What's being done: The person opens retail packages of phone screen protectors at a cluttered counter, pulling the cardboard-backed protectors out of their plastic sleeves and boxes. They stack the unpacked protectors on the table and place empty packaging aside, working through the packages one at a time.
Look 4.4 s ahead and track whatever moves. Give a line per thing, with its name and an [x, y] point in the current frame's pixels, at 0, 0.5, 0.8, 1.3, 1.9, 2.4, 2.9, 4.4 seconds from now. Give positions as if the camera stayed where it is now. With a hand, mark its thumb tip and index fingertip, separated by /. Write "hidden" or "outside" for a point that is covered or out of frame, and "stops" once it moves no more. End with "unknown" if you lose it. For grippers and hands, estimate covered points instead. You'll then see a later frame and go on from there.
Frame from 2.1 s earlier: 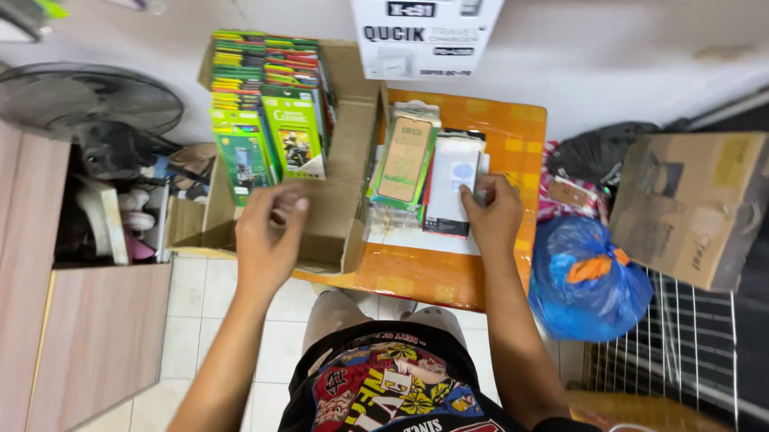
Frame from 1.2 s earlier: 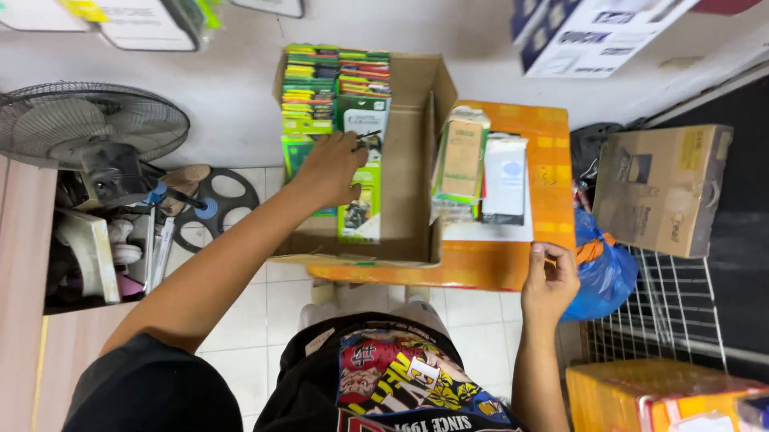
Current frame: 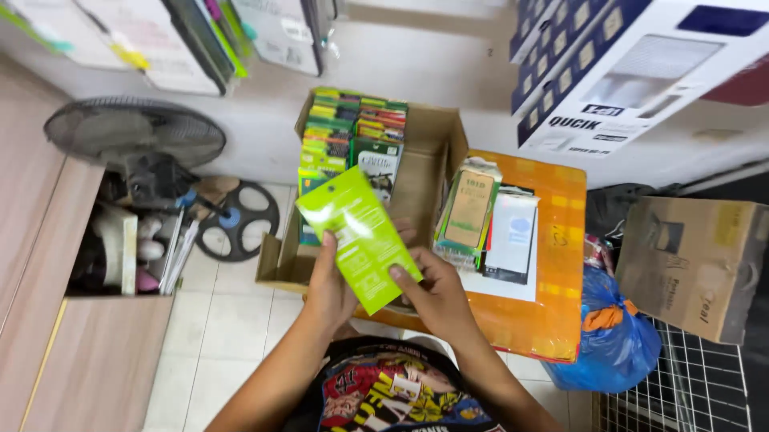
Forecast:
lime green package: [359, 240] [416, 271] [450, 280] [473, 293] [450, 308] [448, 285] [467, 269] [580, 265]
101D screen protector on tan card: hidden hidden hidden hidden [505, 264] [495, 312] [473, 265] [558, 246]
shiny green package: [312, 186] [312, 186] [312, 186] [312, 186] [312, 186] [312, 186] [312, 186] [378, 252]
left hand: [329, 231]/[380, 208] [423, 289]/[430, 274] [449, 304]/[458, 295] [461, 330]/[457, 309] [447, 316]/[458, 312] [417, 253]/[449, 261] [435, 265]/[444, 258] [359, 257]/[368, 253]
right hand: [396, 267]/[394, 265] [449, 264]/[443, 239] [472, 263]/[466, 235] [476, 283]/[472, 264] [510, 236]/[510, 215] [485, 287]/[491, 260] [463, 270]/[469, 247] [486, 261]/[497, 239]

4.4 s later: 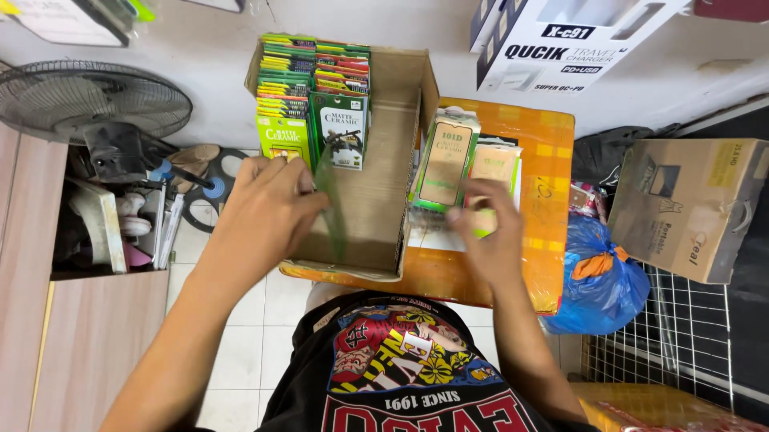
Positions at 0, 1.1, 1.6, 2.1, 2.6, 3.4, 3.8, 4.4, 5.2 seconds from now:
shiny green package: [329, 206] [406, 240] [410, 256] [400, 261] [395, 266] [401, 265] [393, 267] [391, 268] [419, 256]
9D screen protector on tan card: hidden [422, 223] [428, 232] [435, 241] [438, 234] [446, 239] [467, 215] [449, 224] [421, 258]
left hand: [308, 213]/[317, 208] [417, 267]/[432, 245] [421, 288]/[421, 265] [426, 286]/[425, 285] [426, 285]/[434, 280] [426, 290]/[437, 279] [422, 276]/[432, 275] [419, 262]/[433, 258] [424, 232]/[433, 242]
right hand: [452, 209]/[464, 185] [446, 216]/[431, 191] [436, 251]/[426, 239] [439, 238]/[438, 229] [441, 242]/[442, 234] [440, 253]/[444, 240] [478, 201]/[491, 182] [466, 209]/[465, 182] [432, 211]/[447, 188]

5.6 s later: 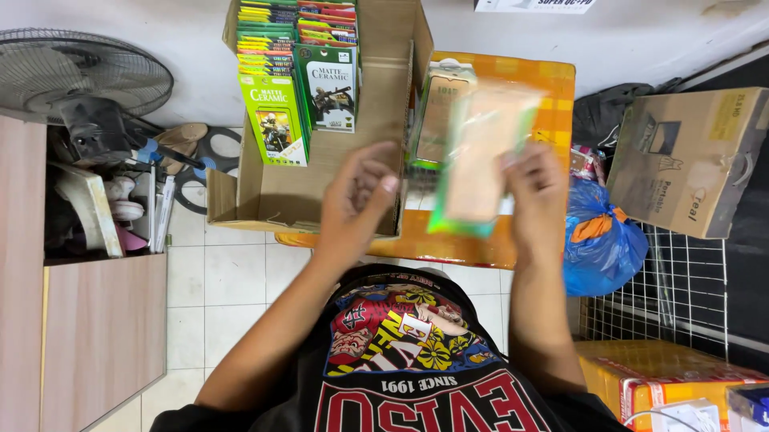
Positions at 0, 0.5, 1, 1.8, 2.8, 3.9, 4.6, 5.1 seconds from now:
shiny green package: [481, 162] [485, 148] [477, 150] [488, 133] [488, 133] [488, 133] [488, 133] hidden
9D screen protector on tan card: [483, 156] [485, 141] [477, 145] [486, 129] [486, 129] [486, 129] [486, 129] hidden
lime green package: [274, 120] [274, 120] [274, 120] [276, 134] [363, 221] [379, 226] [423, 200] [488, 138]
101D screen protector on tan card: hidden hidden hidden hidden hidden [405, 182] [439, 198] [493, 130]
left hand: [396, 181]/[395, 152] [319, 161]/[321, 154] [267, 113]/[259, 76] [299, 106]/[228, 55] [349, 166]/[392, 172] [374, 183]/[419, 173] [404, 183]/[434, 173] [363, 150]/[345, 111]
right hand: [503, 160]/[512, 160] [495, 134]/[517, 137] [467, 192]/[485, 140] [444, 193]/[475, 149] [423, 203]/[422, 182] [432, 198]/[440, 186] [446, 171]/[453, 166] [502, 155]/[515, 168]

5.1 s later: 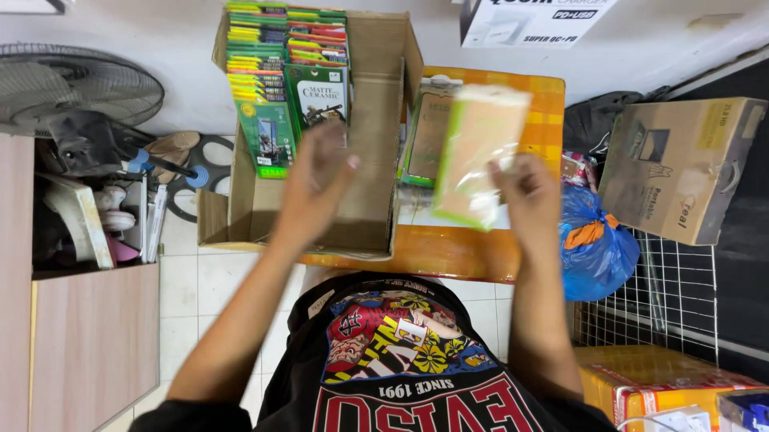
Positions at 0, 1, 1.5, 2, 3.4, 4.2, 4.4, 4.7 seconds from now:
shiny green package: [267, 138] [278, 148] [316, 206] [371, 245] [389, 248] [382, 227] [401, 227] [395, 224]
9D screen protector on tan card: hidden hidden hidden hidden hidden [567, 131] [408, 231] [393, 221]
left hand: [356, 163]/[338, 126] [296, 130]/[224, 84] [272, 152]/[333, 135] [343, 190]/[406, 191] [387, 214]/[418, 203] [363, 175]/[419, 180] [368, 173]/[416, 181] [392, 200]/[399, 176]
right hand: [494, 167]/[507, 180] [476, 150]/[495, 137] [404, 192]/[411, 169] [433, 200]/[436, 188] [447, 206]/[439, 190] [600, 135]/[642, 113] [435, 210]/[440, 165] [426, 189]/[468, 151]

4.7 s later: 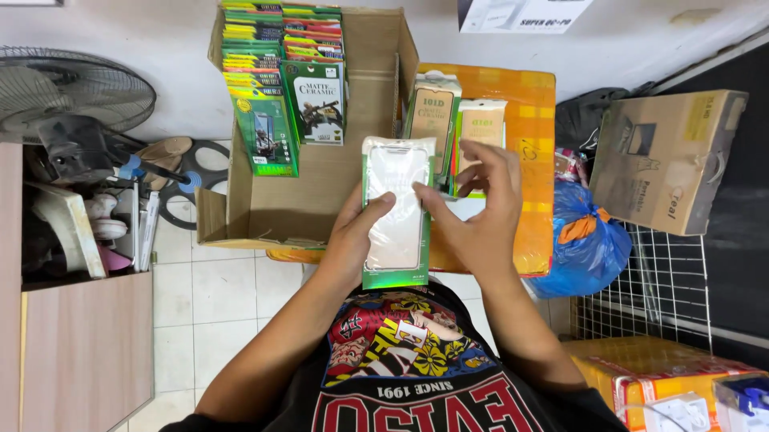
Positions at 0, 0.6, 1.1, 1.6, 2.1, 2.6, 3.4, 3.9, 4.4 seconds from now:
shiny green package: [396, 214] [477, 164] [468, 149] stops
9D screen protector on tan card: [395, 210] [475, 164] [464, 146] stops
shiny green package: [266, 136] [266, 136] [270, 144] [297, 177] [370, 250] [381, 248] [384, 249] [382, 247] [402, 229]
9D screen protector on tan card: hidden hidden hidden hidden hidden hidden hidden [475, 180] [407, 229]
left hand: [388, 198]/[395, 175] [282, 140]/[264, 121] [302, 122]/[226, 75] [297, 151]/[235, 99] [355, 184]/[408, 188] [362, 198]/[425, 221] [385, 218]/[427, 235] [383, 205]/[431, 234] [402, 205]/[433, 211]
right hand: [423, 186]/[463, 147] [497, 163]/[506, 164] [499, 153]/[521, 148] [474, 169]/[486, 158] [409, 210]/[417, 175] [429, 214]/[433, 181] [439, 222]/[426, 204] [525, 159]/[529, 153] [430, 179]/[436, 170]

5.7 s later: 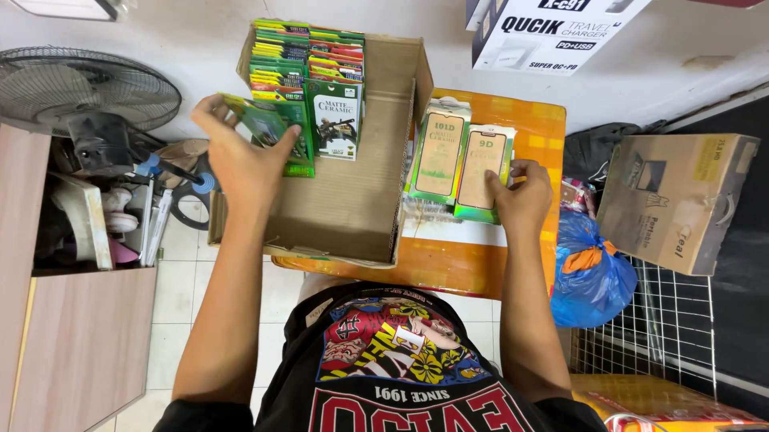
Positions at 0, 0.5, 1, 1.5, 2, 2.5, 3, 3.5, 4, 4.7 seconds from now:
shiny green package: [483, 175] [463, 165] [463, 165] [463, 165] [463, 165] [463, 165] [463, 165] [463, 165] [463, 165] hidden
9D screen protector on tan card: [482, 170] [464, 162] [464, 162] [464, 162] [464, 162] [464, 162] [464, 162] [464, 162] [464, 162] hidden
shiny green package: [270, 126] [364, 229] [375, 242] [378, 239] [387, 242] [391, 244] [383, 228] [400, 219] [503, 177] [477, 181]
9D screen protector on tan card: hidden hidden hidden hidden hidden hidden [456, 241] [399, 221] [501, 177] [476, 181]
shiny green package: hidden [280, 137] [280, 137] [280, 137] [280, 137] [280, 137] [280, 137] [280, 137] [281, 133] [289, 158]
left hand: [297, 132]/[216, 95] [339, 193]/[398, 190] [350, 208]/[416, 208] [346, 202]/[422, 204] [366, 218]/[418, 201] [379, 227]/[422, 210] [358, 188]/[413, 193] [396, 219]/[404, 196] [319, 133]/[242, 98] [287, 157]/[236, 113]
right hand: [490, 173]/[514, 168] [413, 203]/[429, 180] [433, 208]/[449, 194] [445, 192]/[440, 191] [432, 217]/[429, 192] [435, 220]/[432, 209] [514, 192]/[518, 189] [443, 186]/[461, 174] [514, 184]/[520, 186] [491, 177]/[511, 164]

